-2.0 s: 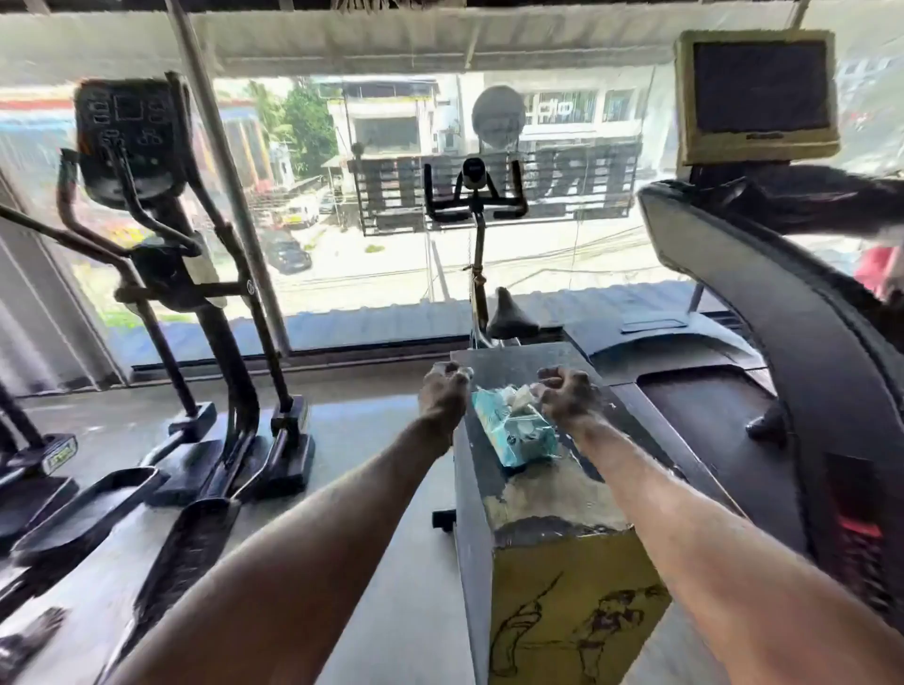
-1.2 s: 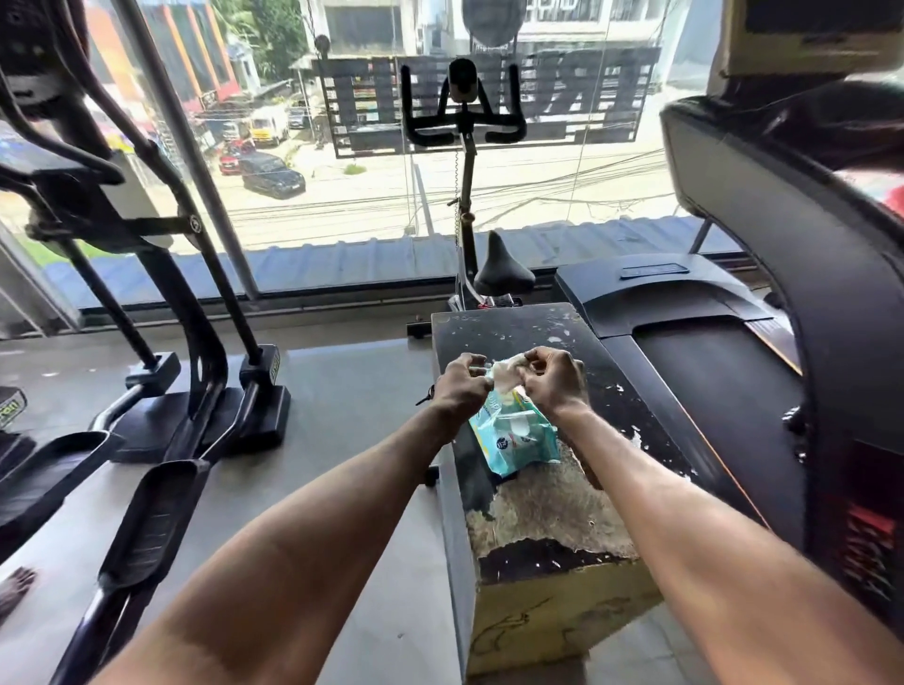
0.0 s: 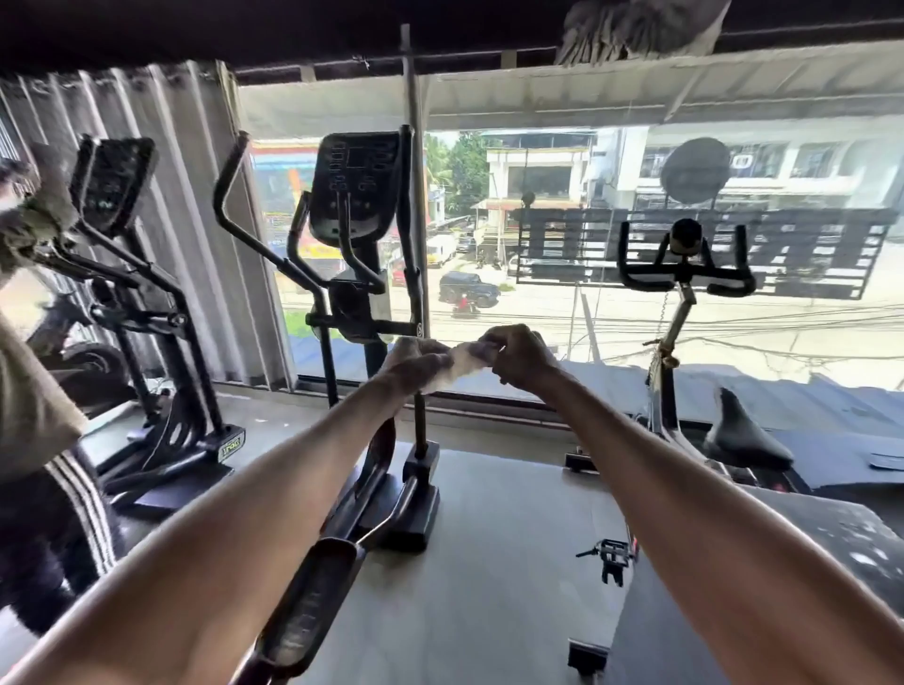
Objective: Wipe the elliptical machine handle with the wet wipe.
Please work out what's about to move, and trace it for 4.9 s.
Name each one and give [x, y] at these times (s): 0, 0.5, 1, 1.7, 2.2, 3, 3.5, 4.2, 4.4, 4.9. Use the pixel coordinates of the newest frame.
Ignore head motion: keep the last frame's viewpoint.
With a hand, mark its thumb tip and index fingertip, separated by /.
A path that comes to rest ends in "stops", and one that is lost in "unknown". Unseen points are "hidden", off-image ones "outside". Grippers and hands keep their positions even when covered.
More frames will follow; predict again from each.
white wet wipe: [465, 360] [438, 295] [409, 250] [406, 175] [410, 139] [399, 133] [405, 145] [392, 149] [402, 141] [409, 142]
left hand: [453, 358]/[455, 362] [433, 291]/[434, 293] [394, 246]/[404, 238] [402, 168]/[401, 163] [408, 158]/[403, 166] [405, 165]/[409, 173] stops
right hand: [472, 345]/[476, 357] [443, 286]/[448, 289] [416, 245]/[411, 237] [406, 170]/[416, 162] [414, 145]/[415, 144] [402, 138]/[397, 136] [410, 150]/[408, 147] [398, 149]/[395, 149] [407, 145]/[406, 141] [410, 143]/[409, 143]

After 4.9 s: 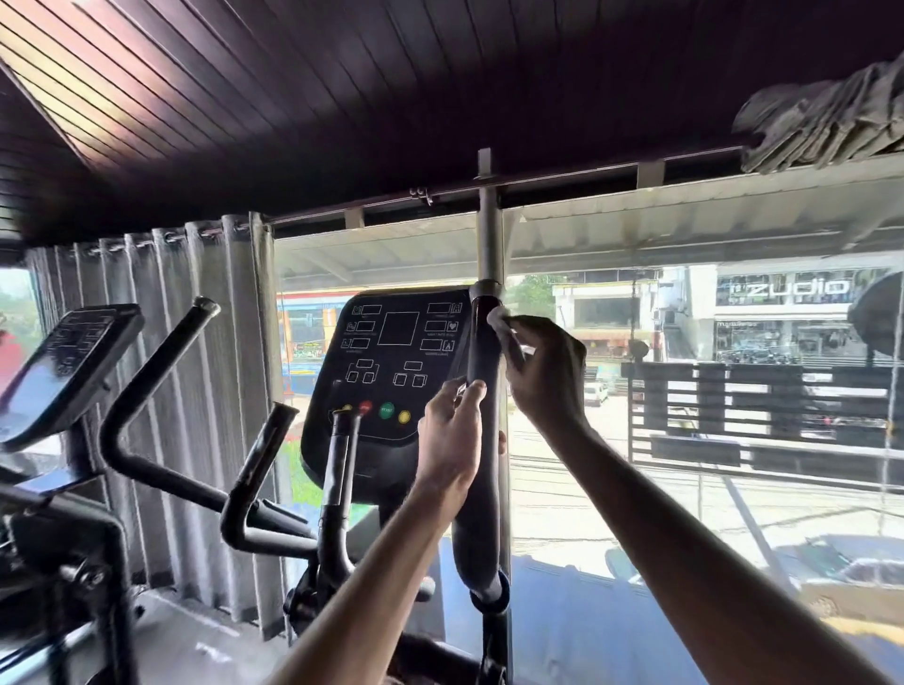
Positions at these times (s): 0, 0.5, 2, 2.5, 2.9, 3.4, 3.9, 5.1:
white wet wipe: [497, 318] [491, 343] [466, 299] [496, 322] [479, 314] [460, 356] [463, 386] [510, 437]
left hand: [483, 380]/[493, 393] [474, 384]/[495, 400] [486, 376]/[493, 390] [491, 377]/[494, 386] [482, 390]/[489, 399] [478, 432]/[493, 443] [475, 461]/[490, 469] [457, 495]/[479, 484]
right hand: [500, 321]/[497, 320] [505, 357]/[496, 341] [481, 297]/[470, 300] [487, 322]/[489, 316] [491, 322]/[476, 324] [468, 348]/[469, 354] [480, 393]/[461, 387] [514, 432]/[497, 428]

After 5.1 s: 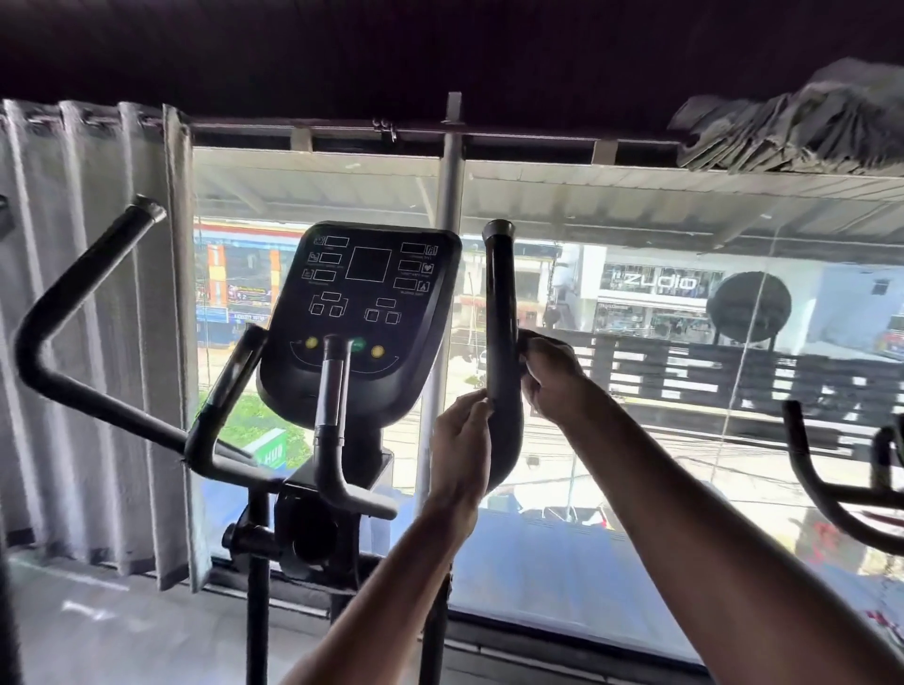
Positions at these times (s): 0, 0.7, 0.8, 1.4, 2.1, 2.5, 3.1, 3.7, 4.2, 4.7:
white wet wipe: [523, 362] [491, 322] [481, 326] [464, 334] [491, 336] [487, 343] [518, 332] [511, 337] [508, 307] [505, 280]
left hand: [484, 406]/[505, 397] [487, 397]/[503, 396] [488, 396]/[506, 395] [497, 409]/[500, 403] [501, 413]/[501, 400] [495, 413]/[497, 398] [501, 403]/[501, 405] [523, 378]/[509, 387] unknown
right hand: [522, 359]/[516, 352] [509, 331]/[494, 328] [510, 329]/[492, 326] [490, 345]/[485, 347] [503, 342]/[489, 339] [507, 348]/[497, 337] [520, 336]/[511, 350] [501, 356]/[500, 348] unknown

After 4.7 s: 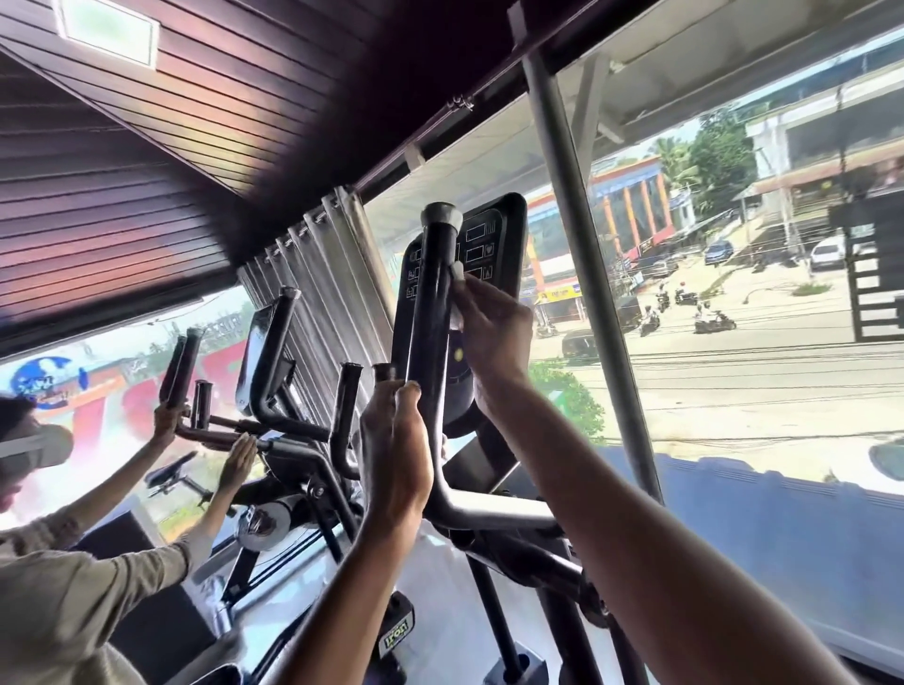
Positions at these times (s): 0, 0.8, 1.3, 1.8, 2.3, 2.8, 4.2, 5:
white wet wipe: [458, 273] [445, 373] [448, 381] [404, 414] [396, 391] [417, 297] [405, 260] [383, 479]
left hand: [409, 381]/[433, 397] [408, 396]/[419, 403] [404, 435]/[424, 440] [406, 447]/[421, 435] [407, 452]/[420, 438] [396, 450]/[419, 439] [383, 424]/[418, 408] [374, 462]/[377, 419]
right hand: [453, 278]/[455, 270] [447, 399]/[445, 390] [452, 403]/[453, 387] [430, 422]/[420, 404] [407, 402]/[403, 399] [433, 290]/[431, 307] [417, 260]/[409, 268] [385, 462]/[384, 452]

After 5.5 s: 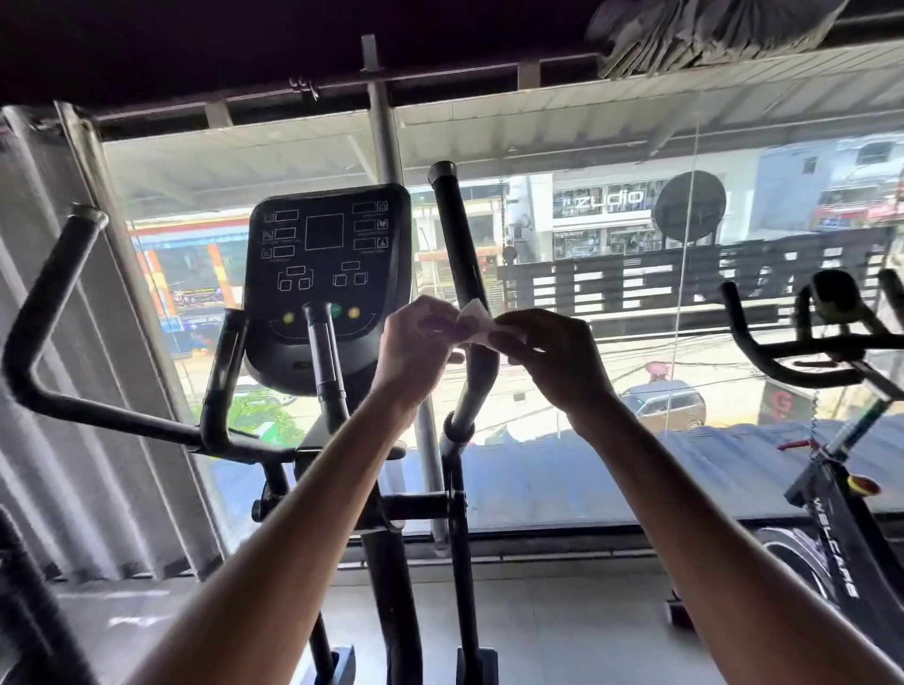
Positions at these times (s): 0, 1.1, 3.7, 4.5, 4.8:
white wet wipe: [476, 323] [476, 304] [448, 300] [487, 311] [499, 319]
left hand: [473, 323]/[460, 323] [474, 306]/[455, 308] [473, 361]/[485, 365] [469, 362]/[484, 371] [464, 338]/[483, 349]
right hand: [491, 337]/[496, 325] [483, 313]/[476, 314] [451, 298]/[451, 304] [499, 319]/[492, 311] [503, 325]/[498, 353]

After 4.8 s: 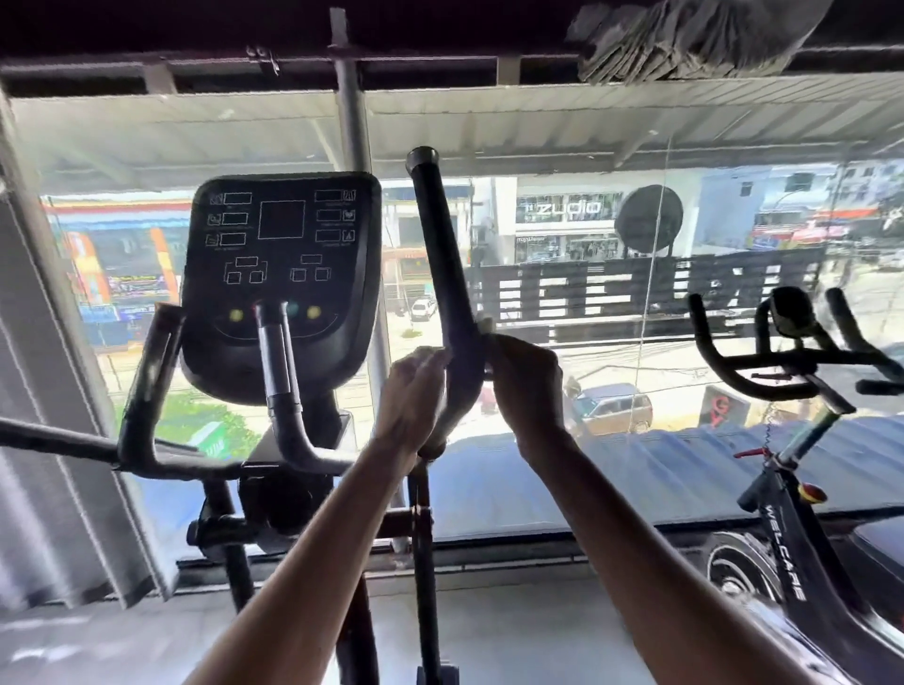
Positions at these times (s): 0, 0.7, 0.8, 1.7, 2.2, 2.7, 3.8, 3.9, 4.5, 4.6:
white wet wipe: [486, 328] [472, 289] [468, 276] [490, 361] [473, 371] [480, 392] [459, 387] [456, 382] [448, 389] [449, 390]
left hand: [447, 349]/[466, 361] [455, 309]/[451, 311] [453, 308]/[452, 310] [460, 330]/[471, 321] [451, 339]/[456, 325] [468, 353]/[463, 335] [489, 371]/[456, 369] [490, 369]/[456, 370] [464, 334]/[475, 378] [474, 333]/[478, 373]
right hand: [490, 335]/[483, 366] [464, 285]/[458, 298] [465, 276]/[458, 280] [493, 374]/[489, 363] [476, 399]/[486, 371] [487, 406]/[482, 390] [473, 393]/[460, 388] [473, 389]/[461, 384] [470, 398]/[458, 388] [465, 396]/[450, 385]

